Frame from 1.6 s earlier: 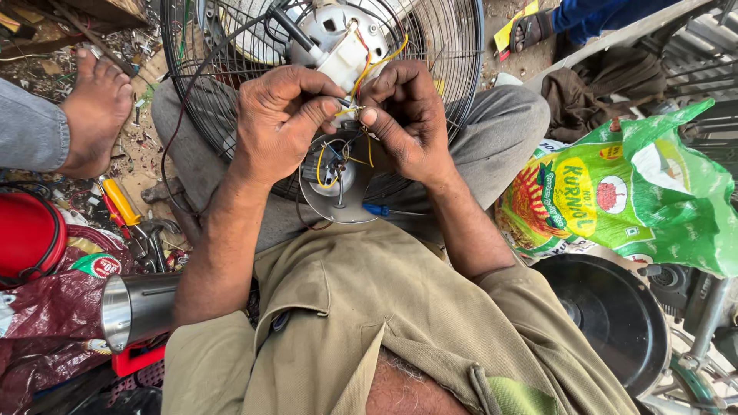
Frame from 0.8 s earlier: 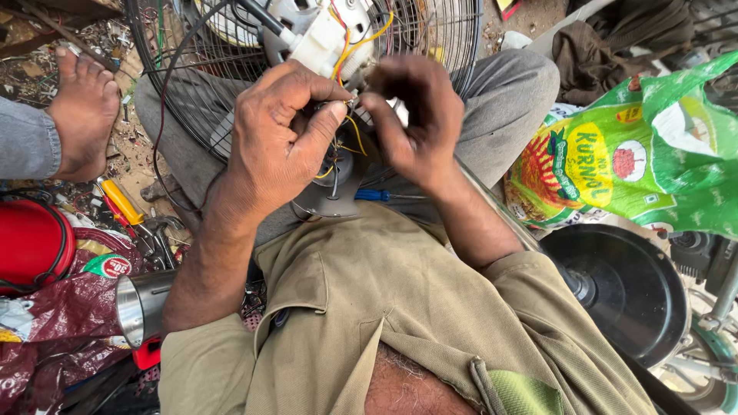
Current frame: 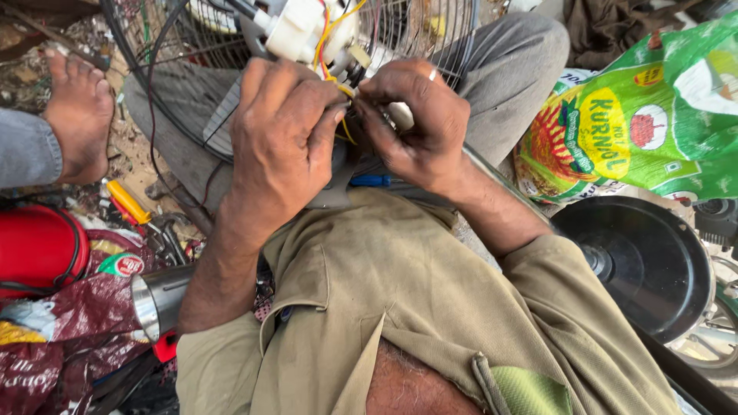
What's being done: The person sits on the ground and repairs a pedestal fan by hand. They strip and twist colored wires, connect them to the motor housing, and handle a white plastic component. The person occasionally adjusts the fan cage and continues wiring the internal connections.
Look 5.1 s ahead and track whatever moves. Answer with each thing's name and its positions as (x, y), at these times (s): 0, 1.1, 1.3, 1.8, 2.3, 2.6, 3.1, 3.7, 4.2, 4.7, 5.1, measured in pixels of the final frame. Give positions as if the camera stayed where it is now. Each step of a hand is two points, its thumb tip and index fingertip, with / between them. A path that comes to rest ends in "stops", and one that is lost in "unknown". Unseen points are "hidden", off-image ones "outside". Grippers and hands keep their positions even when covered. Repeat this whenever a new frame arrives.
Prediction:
pedestal fan with wire cage: (302, 23) (302, 24) (300, 26) (298, 30) (301, 26) (301, 28) (301, 28) (311, 11) stops
left hand: (344, 111)/(338, 95) (347, 119)/(341, 104) (340, 108)/(329, 96) (329, 112)/(320, 105) (346, 113)/(340, 100) (349, 112)/(346, 98) (350, 120)/(351, 109) (337, 118)/(338, 99) (330, 90)/(323, 82) (308, 109)/(303, 97) (327, 101)/(319, 95)
right hand: (368, 105)/(376, 85) (362, 109)/(375, 67) (346, 88)/(347, 60) (338, 82)/(344, 62) (366, 104)/(377, 69) (363, 104)/(383, 73) (367, 90)/(384, 63) (360, 102)/(362, 69) (336, 81)/(338, 54) (343, 80)/(349, 35) (333, 126)/(340, 69)

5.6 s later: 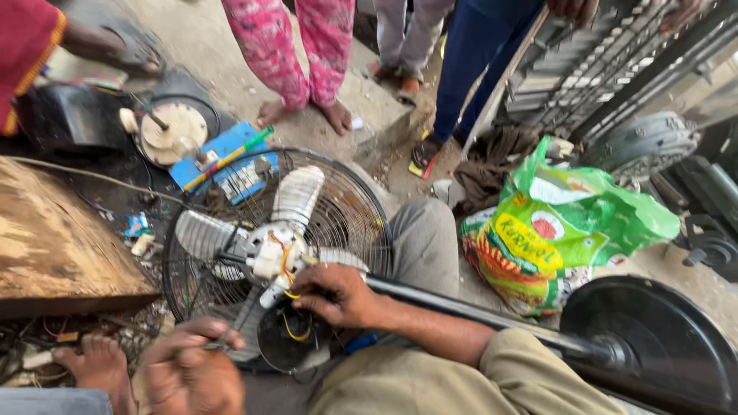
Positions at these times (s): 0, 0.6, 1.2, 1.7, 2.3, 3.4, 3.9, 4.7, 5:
white capacitor with yellow leads: (271, 295) (271, 295) (271, 295) (271, 295) (271, 295) (294, 291) (275, 288) (267, 288) (265, 288)
left hand: (201, 357)/(198, 338) (302, 296)/(300, 279) (310, 299)/(307, 285) (295, 300)/(287, 282) (217, 342)/(198, 326) (292, 279)/(281, 281) (289, 280)/(271, 277) (299, 281)/(288, 287) (262, 290)/(254, 290)
right hand: (297, 304)/(296, 289) (319, 295)/(313, 270) (322, 292)/(319, 273) (336, 278)/(327, 266) (343, 254)/(340, 226) (341, 279)/(341, 242) (326, 268)/(329, 239) (311, 287)/(310, 241) (316, 275)/(320, 233)

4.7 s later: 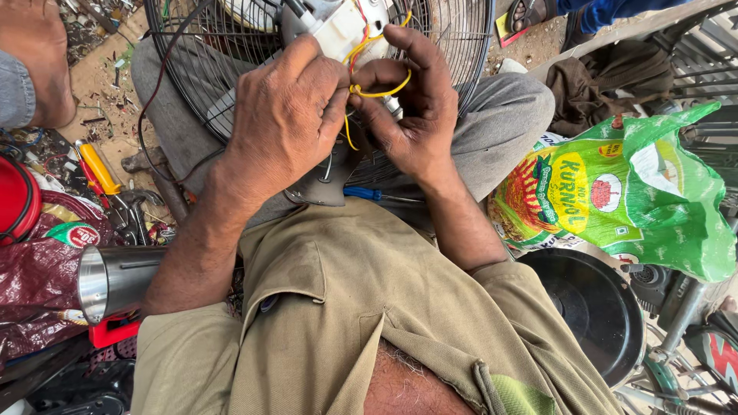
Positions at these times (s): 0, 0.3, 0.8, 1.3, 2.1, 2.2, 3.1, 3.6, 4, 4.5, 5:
white capacitor with yellow leads: (304, 72) (298, 68) (142, 114) (270, 220) (273, 212) stops
left hand: (347, 89)/(330, 88) (293, 68)/(284, 62) (114, 126)/(111, 107) (273, 198)/(265, 182) (382, 91)/(377, 80) (379, 92)/(373, 81) (380, 86)/(370, 79) (378, 90)/(373, 77) (376, 90)/(366, 85) (378, 94)/(368, 87) (381, 101)/(378, 91)
right hand: (354, 105)/(395, 43) (369, 94)/(408, 38) (379, 93)/(409, 41) (367, 82)/(401, 31) (410, 87)/(424, 48) (401, 93)/(438, 50) (397, 93)/(410, 73) (397, 91)/(409, 75) (389, 115)/(390, 104) (392, 93)/(408, 78) (388, 104)/(403, 68)

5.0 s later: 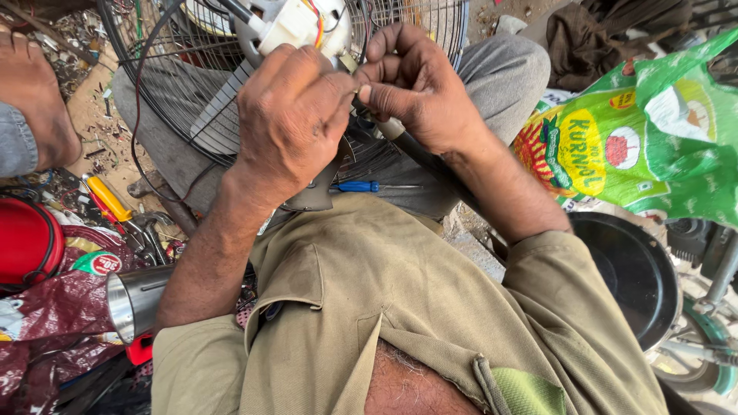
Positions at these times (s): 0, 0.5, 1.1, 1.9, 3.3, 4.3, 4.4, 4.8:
pedestal fan with wire cage: (293, 23) (294, 28) (298, 38) (297, 33) (299, 13) (294, 7) (297, 11) (294, 1)
left hand: (353, 94)/(346, 85) (339, 95)/(332, 92) (335, 113)/(348, 97) (336, 102)/(342, 94) (359, 70)/(362, 17) (324, 65)/(315, 45) (315, 58)/(307, 51) (314, 69)/(301, 51)
right hand: (363, 95)/(373, 54) (365, 94)/(384, 69) (363, 103)/(356, 91) (364, 99)/(366, 77) (392, 50)/(408, 9) (360, 37)/outside (360, 37)/outside (354, 80)/(352, 58)

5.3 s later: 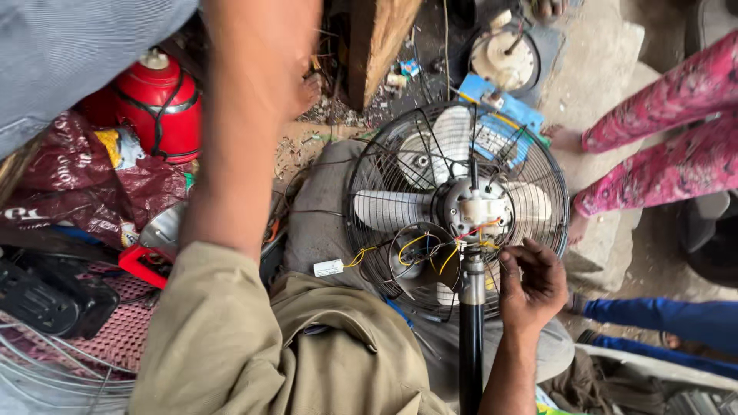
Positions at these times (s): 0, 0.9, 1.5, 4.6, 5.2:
right hand: (508, 256)/(530, 243) (529, 254)/(548, 240) (593, 217)/(628, 211) (597, 248)/(611, 249) (486, 326)/(495, 316)

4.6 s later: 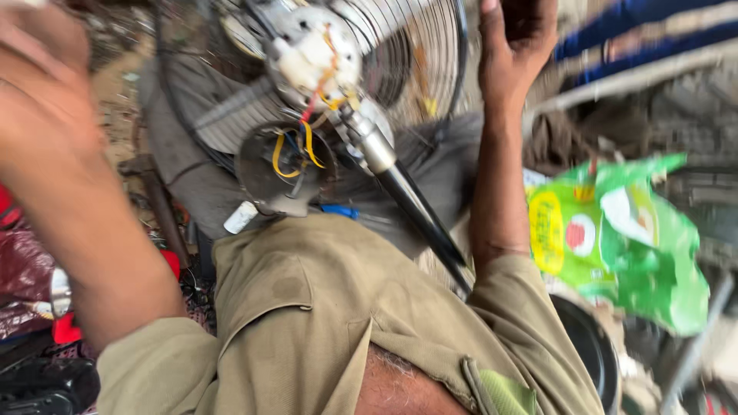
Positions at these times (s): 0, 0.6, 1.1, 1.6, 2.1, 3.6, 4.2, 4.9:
white capacitor with white leads: hidden (319, 216) (313, 223) (263, 191) (284, 175) hidden (313, 165) (329, 181)
right hand: outside (383, 184)/(387, 167) (381, 184)/(391, 161) (357, 162)/(383, 128) (365, 155)/(387, 130) (382, 156)/(394, 139) (372, 160)/(402, 155) (384, 167)/(400, 142)

